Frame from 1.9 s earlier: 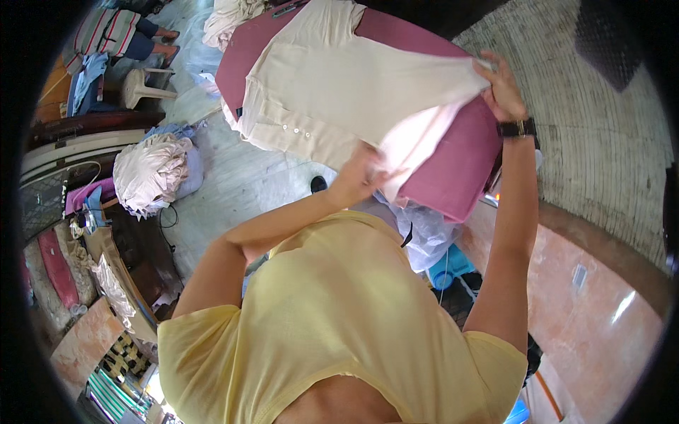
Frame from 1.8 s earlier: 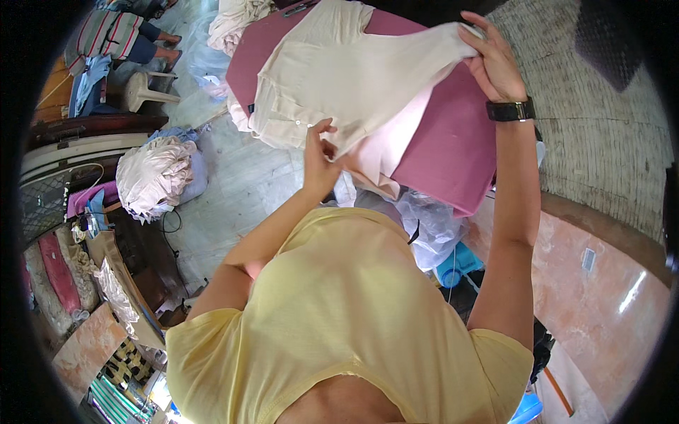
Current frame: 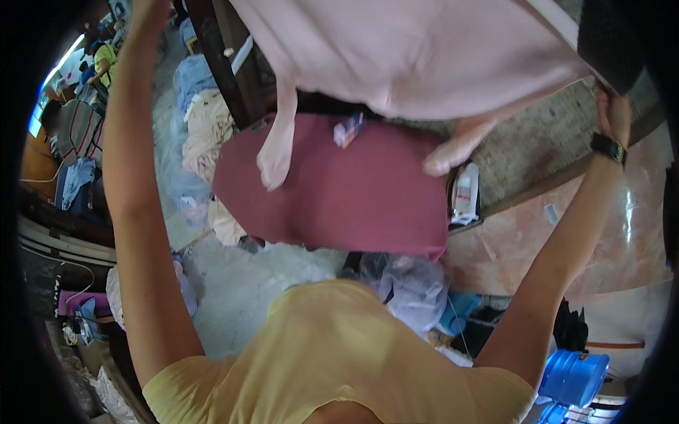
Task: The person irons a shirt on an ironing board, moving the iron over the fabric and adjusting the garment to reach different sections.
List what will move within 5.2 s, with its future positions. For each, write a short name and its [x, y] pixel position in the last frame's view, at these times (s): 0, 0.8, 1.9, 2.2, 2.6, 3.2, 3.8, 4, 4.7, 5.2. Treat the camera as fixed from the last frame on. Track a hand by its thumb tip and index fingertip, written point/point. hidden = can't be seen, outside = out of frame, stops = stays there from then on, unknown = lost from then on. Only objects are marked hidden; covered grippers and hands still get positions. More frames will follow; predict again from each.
pale pink button-up shirt: [408, 53] [351, 218] [337, 200] [336, 197] [334, 200] [353, 200] [362, 196] [362, 197] [359, 198] [359, 202]
left hand: outside [254, 298]/[249, 297] [234, 141]/[225, 143] [255, 153]/[240, 147] [268, 165]/[262, 161] [380, 156]/[378, 150] [381, 160]/[390, 149] [386, 166]/[392, 154] [384, 154]/[384, 147] [386, 155]/[386, 148]
right hand: [612, 69]/[607, 58] [425, 306]/[425, 308] [324, 157]/[326, 144] [329, 158]/[327, 150] [320, 150]/[325, 144] [443, 157]/[460, 155] [396, 172]/[398, 164] [399, 171]/[402, 162] [396, 164]/[398, 162] [401, 165]/[405, 164]

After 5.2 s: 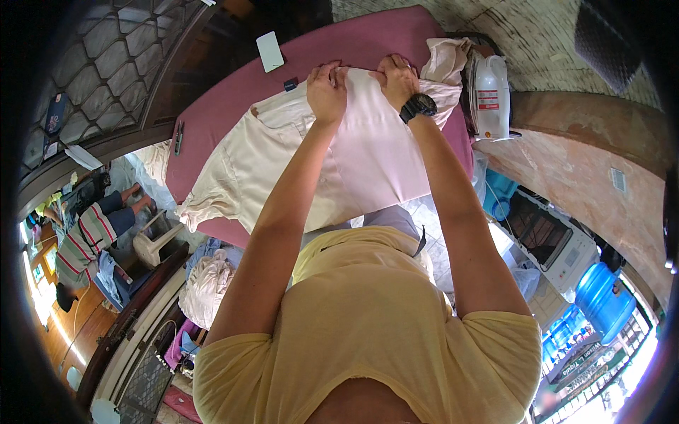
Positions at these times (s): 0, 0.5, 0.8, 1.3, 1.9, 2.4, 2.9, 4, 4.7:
white electric iron: [489, 99] [489, 99] [489, 99] [489, 99] [489, 99] [489, 99] [502, 99] [387, 133] [388, 113]
left hand: [345, 72]/[340, 63] [338, 70]/[340, 65] [338, 73]/[345, 67] [346, 68]/[350, 61] [338, 72]/[354, 69] [334, 71]/[342, 68] [330, 66]/[342, 66] [340, 70]/[348, 67] [338, 68]/[345, 65]
right hand: [375, 72]/[381, 68] [372, 77]/[378, 69] [366, 72]/[369, 66] [375, 70]/[380, 67] [366, 87]/[359, 71] [422, 71]/[433, 62] [501, 60]/[521, 66] [379, 106]/[410, 114] [379, 83]/[411, 85]

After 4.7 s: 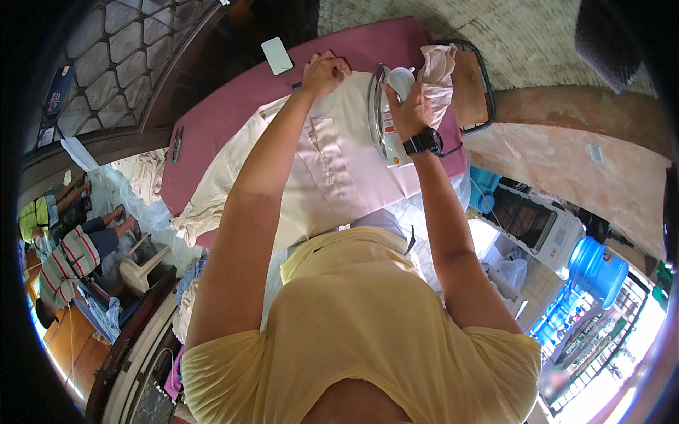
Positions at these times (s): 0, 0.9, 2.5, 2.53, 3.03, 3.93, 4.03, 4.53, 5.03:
white electric iron: [394, 113] [364, 83] [357, 93] [357, 93] [357, 93] [357, 82] [356, 83] [345, 93] [346, 92]
left hand: [339, 75]/[345, 72] [330, 72]/[327, 63] [315, 120]/[311, 119] [314, 121]/[310, 120] [309, 125]/[307, 125] [312, 130]/[308, 129] stops
right hand: [385, 86]/[412, 88] [349, 65]/[379, 62] [341, 87]/[365, 74] [341, 87]/[365, 75] [337, 83]/[362, 67] [368, 90]/[353, 66] [367, 91]/[353, 67] [355, 96]/[345, 77] [357, 99]/[344, 77]

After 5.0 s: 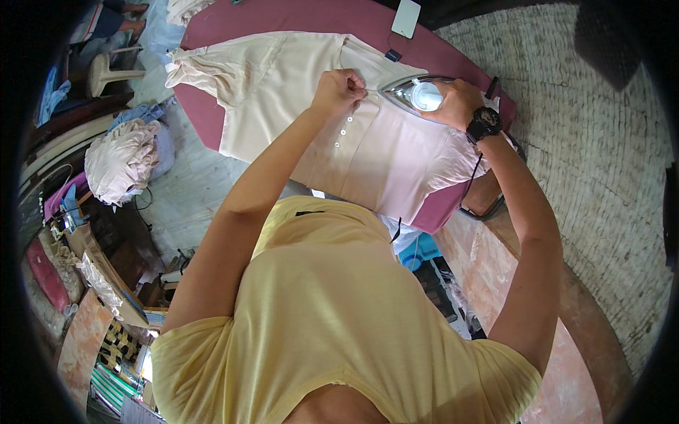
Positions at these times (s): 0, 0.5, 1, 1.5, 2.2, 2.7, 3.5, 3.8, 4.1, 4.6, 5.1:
white electric iron: [423, 98] [422, 97] [417, 97] [420, 97] [489, 117] [410, 159] [415, 119] [419, 118] [402, 116] [372, 99] [375, 92]
left hand: [366, 94]/[361, 91] [366, 93]/[361, 88] [367, 94]/[362, 90] [366, 93]/[362, 90] [364, 69]/[367, 65] [418, 77]/[420, 68] [370, 88]/[367, 80] [355, 98]/[362, 91] [352, 88]/[356, 80] [342, 45]/[338, 30] [298, 32]/[289, 25]
right hand: [424, 110]/[432, 86] [423, 111]/[432, 84] [420, 111]/[428, 86] [422, 111]/[431, 86] [480, 98]/[492, 99] [417, 138]/[431, 154] [405, 122]/[427, 112] [406, 117]/[428, 108] [394, 120]/[411, 103] [364, 105]/[385, 88] [359, 85]/[381, 76]

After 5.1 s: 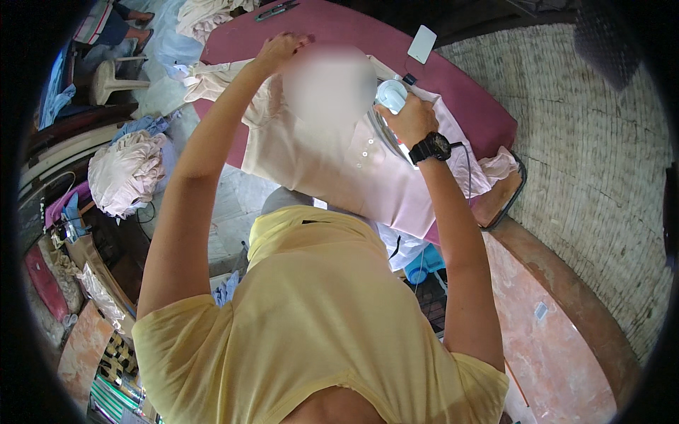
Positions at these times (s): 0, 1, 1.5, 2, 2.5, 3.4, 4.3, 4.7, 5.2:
pale pink button-up shirt: [355, 148] [372, 139] [367, 141] [360, 137] [354, 145] [354, 145] [359, 155] [357, 148] [359, 155]
white electric iron: [394, 114] [331, 119] [322, 108] [302, 96] [393, 156] [455, 214] [497, 203] stops
navy and white hang tag: [422, 43] [422, 43] [422, 43] [422, 43] [425, 44] [405, 130] [411, 139] [411, 139] [395, 130]
left hand: [318, 52]/[309, 45] [327, 53]/[323, 47] [302, 52]/[294, 49] [294, 42]/[293, 43] [410, 39]/[400, 13] [393, 98]/[392, 81] [428, 95]/[428, 84] [394, 93]/[383, 78] [402, 119]/[381, 92]
right hand: [380, 107]/[398, 99] [319, 100]/[347, 116] [319, 81]/[339, 93] [289, 76]/[317, 88] [382, 148]/[399, 154] [474, 203]/[475, 206] [514, 186]/[514, 202] [462, 134]/[474, 130] [425, 90]/[433, 89]

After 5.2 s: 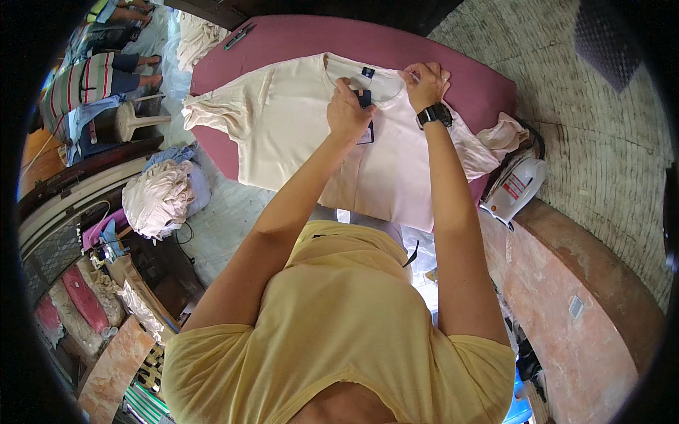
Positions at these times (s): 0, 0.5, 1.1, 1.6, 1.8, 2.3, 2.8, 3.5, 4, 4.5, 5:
pale pink button-up shirt: [355, 154] [354, 154] [353, 147] [356, 153] [356, 153] [356, 154] [360, 156] [360, 153] [355, 148] [349, 148] [373, 140]
white electric iron: [515, 185] [515, 185] [529, 191] [419, 91] [415, 84] [390, 66] [362, 55] [359, 53] [416, 93] [400, 67] [298, 125]
navy and white hang tag: [364, 117] [332, 118] [341, 114] stops
left hand: [380, 107]/[350, 84] [397, 103]/[391, 72] [334, 48]/[330, 34] [330, 60]/[324, 49] [329, 58]/[321, 55] [331, 55]/[323, 55] [326, 50]/[322, 51] [316, 48]/[318, 45] [330, 54]/[321, 54] [327, 54]/[318, 51] [328, 56]/[325, 48]
right hand: [402, 73]/[410, 69] [447, 77]/[458, 77] [540, 170]/[542, 182] [406, 91]/[433, 87] [404, 86]/[430, 78] [387, 72]/[408, 56] [358, 59]/[376, 43] [354, 59]/[369, 40] [405, 85]/[432, 83] [386, 63]/[414, 60] [297, 96]/[305, 117]

